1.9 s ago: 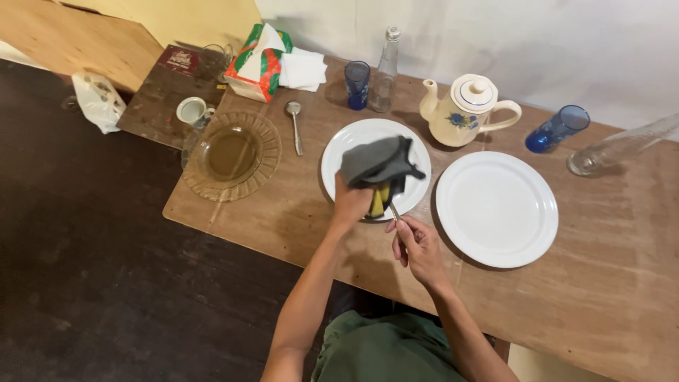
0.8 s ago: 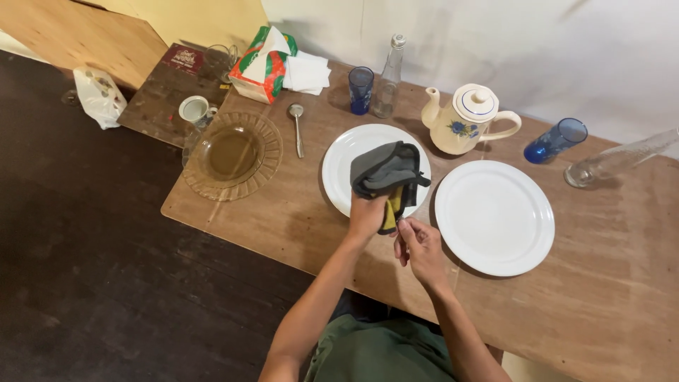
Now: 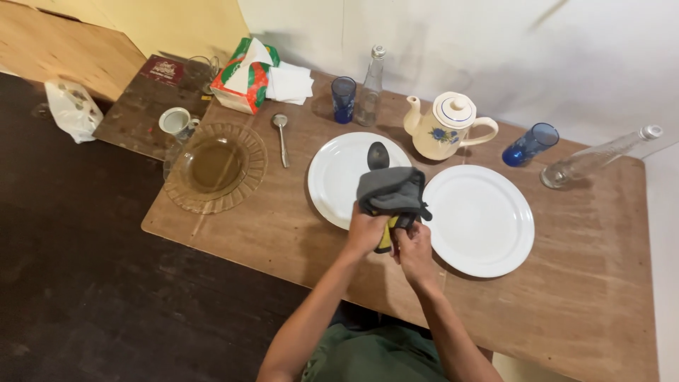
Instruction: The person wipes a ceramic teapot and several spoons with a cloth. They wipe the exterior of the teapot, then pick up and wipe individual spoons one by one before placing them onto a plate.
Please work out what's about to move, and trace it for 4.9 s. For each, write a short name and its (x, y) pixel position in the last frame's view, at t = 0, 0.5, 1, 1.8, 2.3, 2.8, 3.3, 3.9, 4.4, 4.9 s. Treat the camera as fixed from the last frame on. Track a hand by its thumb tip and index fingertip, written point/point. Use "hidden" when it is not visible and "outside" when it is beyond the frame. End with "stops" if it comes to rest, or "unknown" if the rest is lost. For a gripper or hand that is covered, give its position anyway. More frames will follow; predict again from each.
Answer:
grey and yellow cloth: (393, 198) (360, 173) (368, 180) (355, 175) (368, 179) (384, 193) (367, 181) (383, 197) (359, 175) (352, 174)
metal spoon: (382, 168) (379, 211) (383, 216) (373, 216) (385, 214) (381, 169) (379, 218) (379, 164) (379, 212) (373, 216)
left hand: (392, 207)/(389, 196) (360, 183)/(351, 177) (365, 194)/(362, 187) (350, 186)/(342, 179) (362, 191)/(362, 183) (381, 206)/(382, 197) (366, 193)/(367, 185) (381, 208)/(382, 208) (360, 182)/(352, 175) (357, 184)/(357, 176)
right hand: (396, 222)/(392, 237) (390, 233)/(385, 250) (387, 230)/(382, 248) (385, 240)/(382, 258) (389, 231)/(386, 248) (392, 231)/(390, 247) (386, 233)/(383, 251) (394, 223)/(389, 238) (386, 232)/(384, 251) (381, 234)/(379, 253)

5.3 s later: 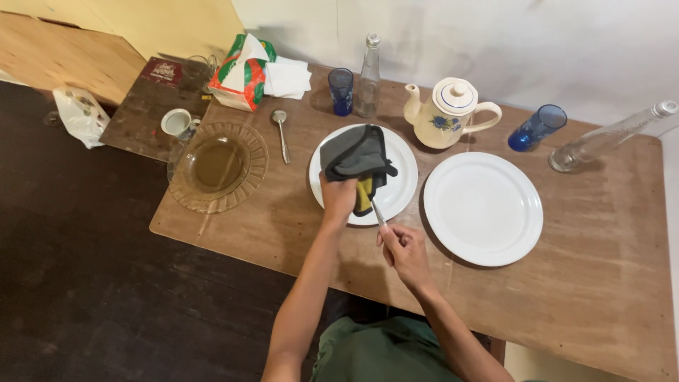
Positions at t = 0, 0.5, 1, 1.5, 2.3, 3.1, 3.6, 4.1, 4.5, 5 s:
grey and yellow cloth: (356, 162) (381, 178) (365, 159) (366, 163) (376, 176) (364, 179) (360, 177) (361, 170) (391, 189) (377, 179)
metal spoon: (376, 208) (387, 216) (384, 205) (382, 207) (388, 211) (376, 216) (374, 217) (376, 214) (386, 157) (387, 212)
left hand: (358, 172)/(359, 166) (379, 189)/(382, 182) (366, 166)/(356, 160) (362, 172)/(358, 165) (375, 189)/(378, 182) (366, 188)/(364, 184) (361, 186)/(356, 182) (361, 180)/(359, 174) (390, 199)/(390, 193) (380, 190)/(381, 184)
right hand: (384, 227)/(382, 245) (394, 223)/(386, 240) (392, 225)/(387, 245) (387, 223)/(383, 241) (392, 220)/(387, 238) (381, 229)/(378, 247) (381, 234)/(378, 253) (385, 232)/(381, 251) (398, 216)/(395, 232) (392, 221)/(390, 241)

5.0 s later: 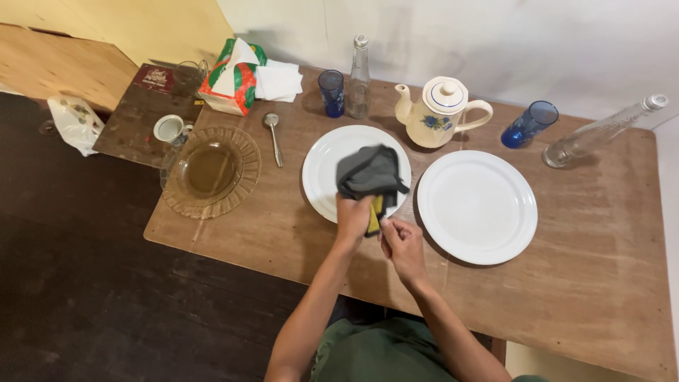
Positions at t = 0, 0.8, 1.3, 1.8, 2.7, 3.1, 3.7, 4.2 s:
grey and yellow cloth: (371, 180) (359, 175) (368, 179) (375, 172) (374, 178) (357, 168) (363, 173) (364, 174)
left hand: (374, 192)/(375, 185) (361, 181)/(359, 175) (366, 189)/(369, 182) (376, 179)/(378, 174) (373, 187)/(375, 183) (358, 175)/(350, 170) (363, 181)/(360, 176) (362, 182)/(361, 176)

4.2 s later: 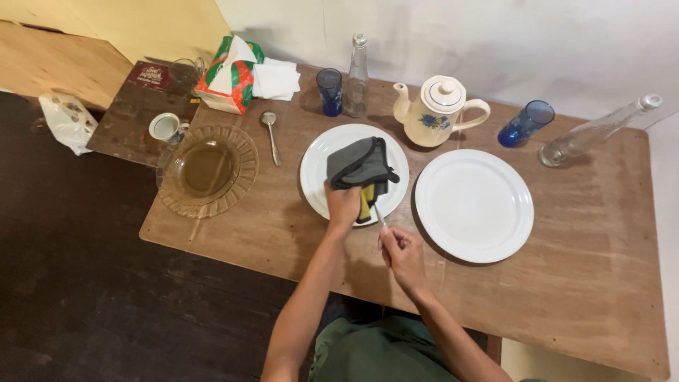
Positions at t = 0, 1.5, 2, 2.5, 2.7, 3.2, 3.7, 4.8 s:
grey and yellow cloth: (361, 171) (365, 163) (415, 179) (394, 164) (396, 170) (410, 180) (414, 183) (350, 202)
metal spoon: (378, 212) (382, 209) (430, 236) (491, 210) (504, 201) (496, 212) (492, 213) (485, 206)
left hand: (359, 178)/(358, 173) (365, 168)/(365, 166) (416, 183)/(418, 178) (399, 166)/(400, 155) (402, 173)/(403, 163) (417, 183)/(419, 174) (420, 186)/(424, 178) (353, 205)/(351, 196)
right hand: (385, 229)/(383, 250) (390, 230)/(386, 249) (437, 232)/(426, 231) (492, 222)/(492, 220) (506, 207)/(503, 207) (499, 217)/(497, 217) (495, 219)/(495, 217) (498, 205)/(499, 209)

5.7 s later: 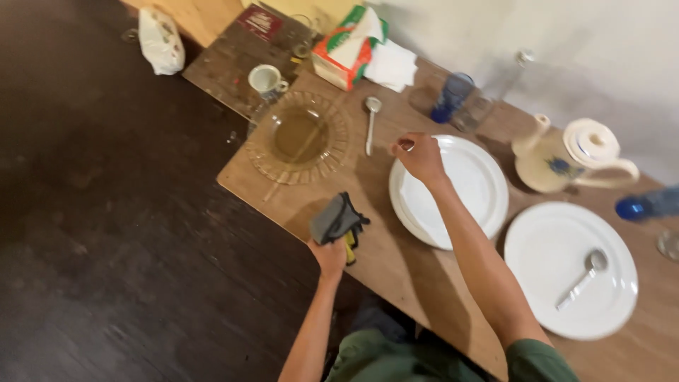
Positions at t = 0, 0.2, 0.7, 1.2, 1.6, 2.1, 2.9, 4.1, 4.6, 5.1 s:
grey and yellow cloth: (338, 224) (338, 224) (340, 225) (347, 226) (348, 226) (354, 223) (363, 222) (545, 270) (525, 251) (517, 248)
metal spoon: (371, 124) (371, 124) (372, 121) (429, 131) (399, 136) (372, 124) (441, 186) hidden hidden (530, 246)
metal spoon: hidden hidden (372, 121) (429, 131) (399, 136) (370, 124) stops
left hand: (337, 227)/(334, 218) (336, 227)/(332, 218) (338, 228)/(334, 220) (346, 228)/(343, 221) (346, 230)/(343, 223) (352, 226)/(347, 221) (366, 226)/(362, 217) (554, 269)/(560, 269) (529, 259)/(532, 250) (523, 258)/(522, 250)
right hand: (393, 146)/(399, 144) (374, 129)/(383, 130) (370, 121)/(375, 123) (433, 144)/(431, 150) (403, 144)/(402, 146) (374, 125)/(376, 129) (444, 196)/(442, 200) (536, 317)/(536, 324) (525, 292)/(520, 295) (520, 286)/(516, 285)

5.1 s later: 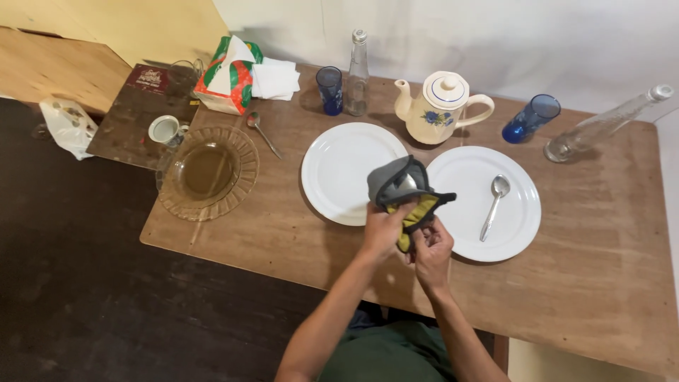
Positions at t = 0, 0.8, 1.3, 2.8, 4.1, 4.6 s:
grey and yellow cloth: (405, 194) (384, 189) (382, 188) (383, 186) (373, 187) (354, 175)
metal spoon: (410, 188) hidden hidden (391, 181) (379, 179) (387, 219)
left hand: (412, 201)/(411, 195) (384, 177)/(391, 175) (388, 180)/(389, 176) (392, 189)/(391, 181) (385, 192)/(383, 188) (343, 177)/(356, 171)
right hand: (414, 226)/(411, 226) (396, 228)/(397, 233) (396, 227)/(399, 234) (396, 219)/(397, 225) (394, 223)/(386, 238) (397, 239)/(392, 254)

